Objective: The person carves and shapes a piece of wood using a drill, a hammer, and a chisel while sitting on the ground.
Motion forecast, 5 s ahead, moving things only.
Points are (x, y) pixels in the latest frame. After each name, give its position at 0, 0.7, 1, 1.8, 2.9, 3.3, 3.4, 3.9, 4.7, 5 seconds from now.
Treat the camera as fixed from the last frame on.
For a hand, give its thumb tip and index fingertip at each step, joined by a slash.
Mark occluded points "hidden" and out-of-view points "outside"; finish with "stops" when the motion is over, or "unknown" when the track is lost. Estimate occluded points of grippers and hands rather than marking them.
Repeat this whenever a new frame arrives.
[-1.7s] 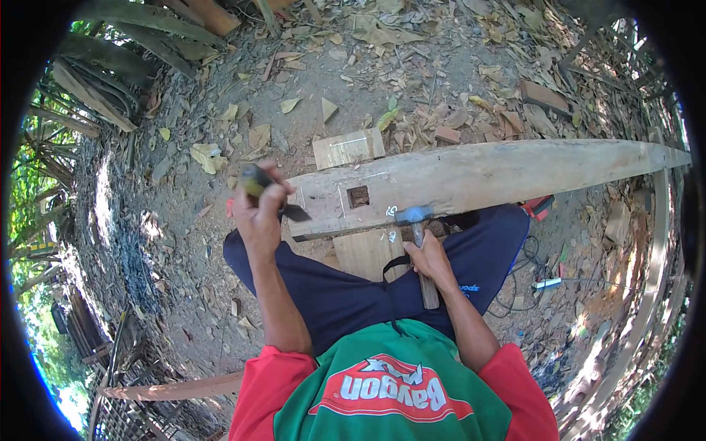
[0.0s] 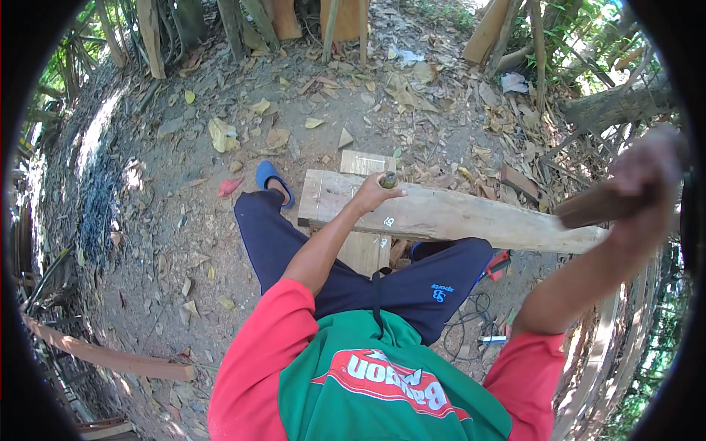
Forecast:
wood chisel with olive-green handle: (387, 182) (382, 185) (398, 187) (368, 191) (370, 173) (372, 167) (373, 169) (374, 181) stops
steel hammer with wooden handle: (634, 193) (532, 139) (647, 109) (416, 254) (415, 254) (416, 252) (419, 249) (439, 190) (401, 192) (514, 132)
left hand: (404, 193)/(395, 188) (399, 198)/(386, 194) (412, 199)/(398, 195) (388, 192)/(379, 193) (392, 174)/(381, 174) (391, 174)/(378, 172) (393, 176)/(381, 174) (392, 188)/(385, 183) (394, 197)/(390, 183) (391, 198)/(380, 194)
right hand: (652, 153)/(635, 160) (509, 147)/(510, 145) (602, 156)/(589, 156) (406, 259)/(415, 260) (406, 258)/(413, 259) (405, 255)/(410, 257) (408, 253)/(412, 254) (411, 202)/(420, 188) (400, 194)/(403, 188) (476, 138)/(484, 140)

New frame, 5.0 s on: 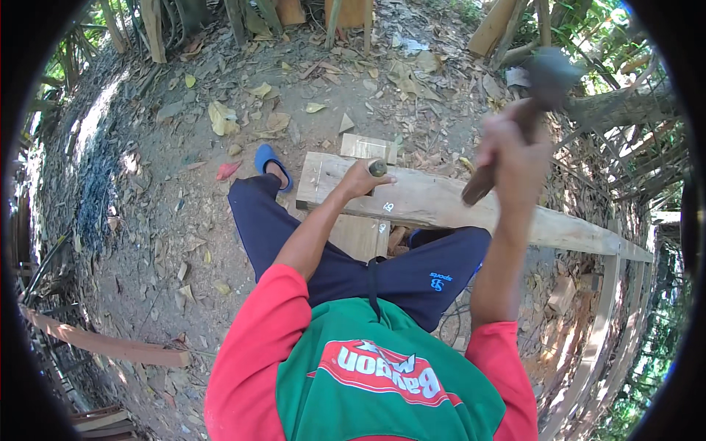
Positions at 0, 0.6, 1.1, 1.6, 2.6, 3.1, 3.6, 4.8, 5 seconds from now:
wood chisel with olive-green handle: (376, 170) (374, 202) (360, 202) (363, 188) (354, 155) (371, 158) (375, 175) (381, 174) (378, 166)
steel hammer with wooden handle: (525, 119) (421, 214) (416, 243) (416, 240) (417, 235) (440, 205) (480, 190) (564, 132) (414, 180)
left hand: (394, 183)/(382, 178) (389, 208)/(381, 198) (383, 205)/(373, 200) (387, 199)/(377, 197) (371, 137)/(363, 145) (395, 159)/(382, 162) (395, 179)/(385, 177) (399, 186)/(387, 181) (403, 185)/(399, 176)
right hand: (487, 122)/(494, 125) (407, 221)/(411, 224) (407, 247)/(414, 248) (406, 243)/(412, 243) (407, 238)/(411, 240) (425, 213)/(430, 211) (426, 191)/(435, 172) (503, 131)/(508, 138) (414, 188)/(418, 186)

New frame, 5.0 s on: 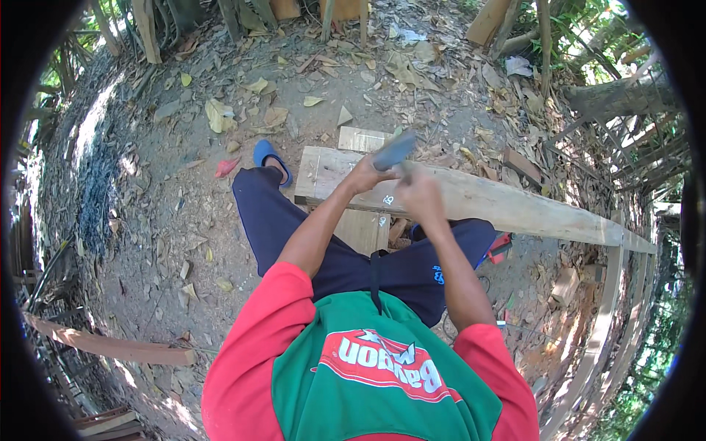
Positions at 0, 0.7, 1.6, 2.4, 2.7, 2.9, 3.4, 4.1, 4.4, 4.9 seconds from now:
wood chisel with olive-green handle: (367, 158) (344, 117) (369, 155) (357, 163) (353, 166) (352, 167) (364, 168) (368, 167) (368, 168) (355, 195)
steel hammer with wooden handle: (404, 171) (415, 228) (426, 210) (517, 158) (384, 183) (384, 166) (632, 188) (669, 149) (426, 184) (420, 190)
left hand: (394, 176)/(390, 167) (347, 97)/(346, 87) (388, 167)/(375, 163) (373, 176)/(363, 170) (381, 184)/(376, 177) (373, 180)/(369, 174) (378, 184)/(372, 176) (379, 183)/(376, 175) (384, 182)/(380, 169) (363, 206)/(362, 183)
right hand: (404, 179)/(409, 176) (403, 237)/(409, 238) (409, 215)/(412, 215) (480, 160)/(486, 151) (387, 198)/(396, 192) (391, 170)/(399, 163) (580, 165)/(571, 152) (669, 139)/(668, 128) (415, 192)/(419, 192) (376, 215)/(384, 189)

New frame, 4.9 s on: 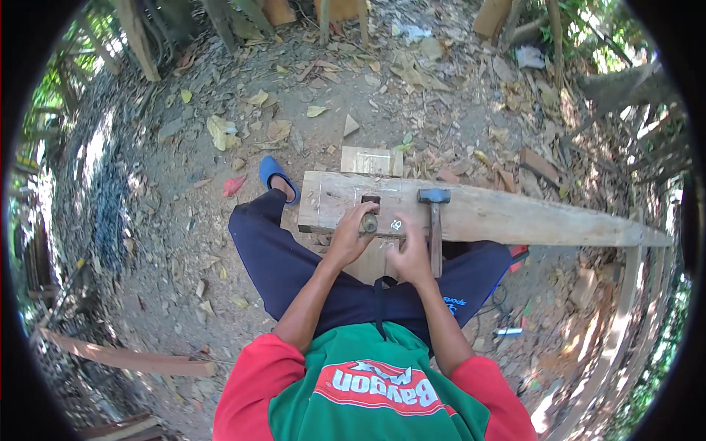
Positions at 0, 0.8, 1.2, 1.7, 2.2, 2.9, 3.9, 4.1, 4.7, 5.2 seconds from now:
wood chisel with olive-green handle: (368, 222) (322, 210) (376, 186) (388, 199) (395, 194) (395, 201) (384, 238) (384, 236) (391, 206) (389, 224)
left hand: (378, 233)/(376, 209) (321, 198)/(311, 194) (317, 201)/(307, 198) (321, 196)/(309, 193) (328, 196)/(311, 192) (321, 199)/(305, 198) unknown
right hand: (390, 243)/(400, 215) (271, 218)/(280, 215) (365, 182)/(374, 181) (379, 192)/(387, 191) (391, 187)/(394, 187) (387, 191)/(391, 193) (382, 255)/(379, 243) (381, 253)/(378, 241) (387, 211)/(391, 203) (382, 232)/(390, 223)

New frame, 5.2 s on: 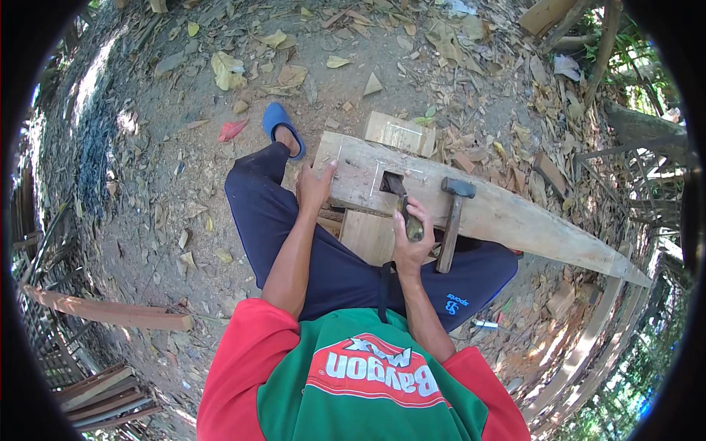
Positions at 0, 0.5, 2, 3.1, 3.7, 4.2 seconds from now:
wood chisel with olive-green handle: (407, 209) (402, 211) (396, 211) (417, 197) (392, 220) (407, 190)
right hand: (398, 215)/(409, 209) (393, 211)/(396, 207) (385, 215)/(390, 208) (411, 195)/(414, 193) (379, 228)/(383, 222) (400, 183)/(405, 183)

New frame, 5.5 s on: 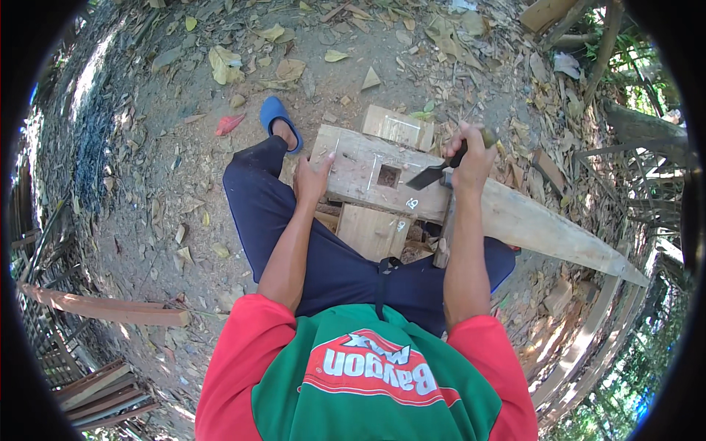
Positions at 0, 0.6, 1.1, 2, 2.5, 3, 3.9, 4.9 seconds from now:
wood chisel with olive-green handle: (450, 161) (410, 160) (412, 153) (417, 178) (399, 150) (378, 153) (381, 152) (393, 166)
steel hammer with wooden handle: (448, 220) (448, 220) (448, 220) (448, 220) (448, 220) (446, 215) (476, 225) (462, 179)
left hand: (332, 156)/(310, 158) (331, 159)/(310, 158) (333, 154)/(311, 154) (337, 161)/(313, 145) (410, 161)/(409, 143) (400, 154)/(391, 147) (405, 154)/(394, 154) (420, 175)/(413, 170)
right hand: (466, 123)/(466, 135) (411, 141)/(410, 150) (409, 133)/(407, 145) (414, 162)/(418, 169) (439, 192)/(456, 180) (434, 229)/(442, 224) (452, 227)/(457, 226) (449, 201)/(463, 179)

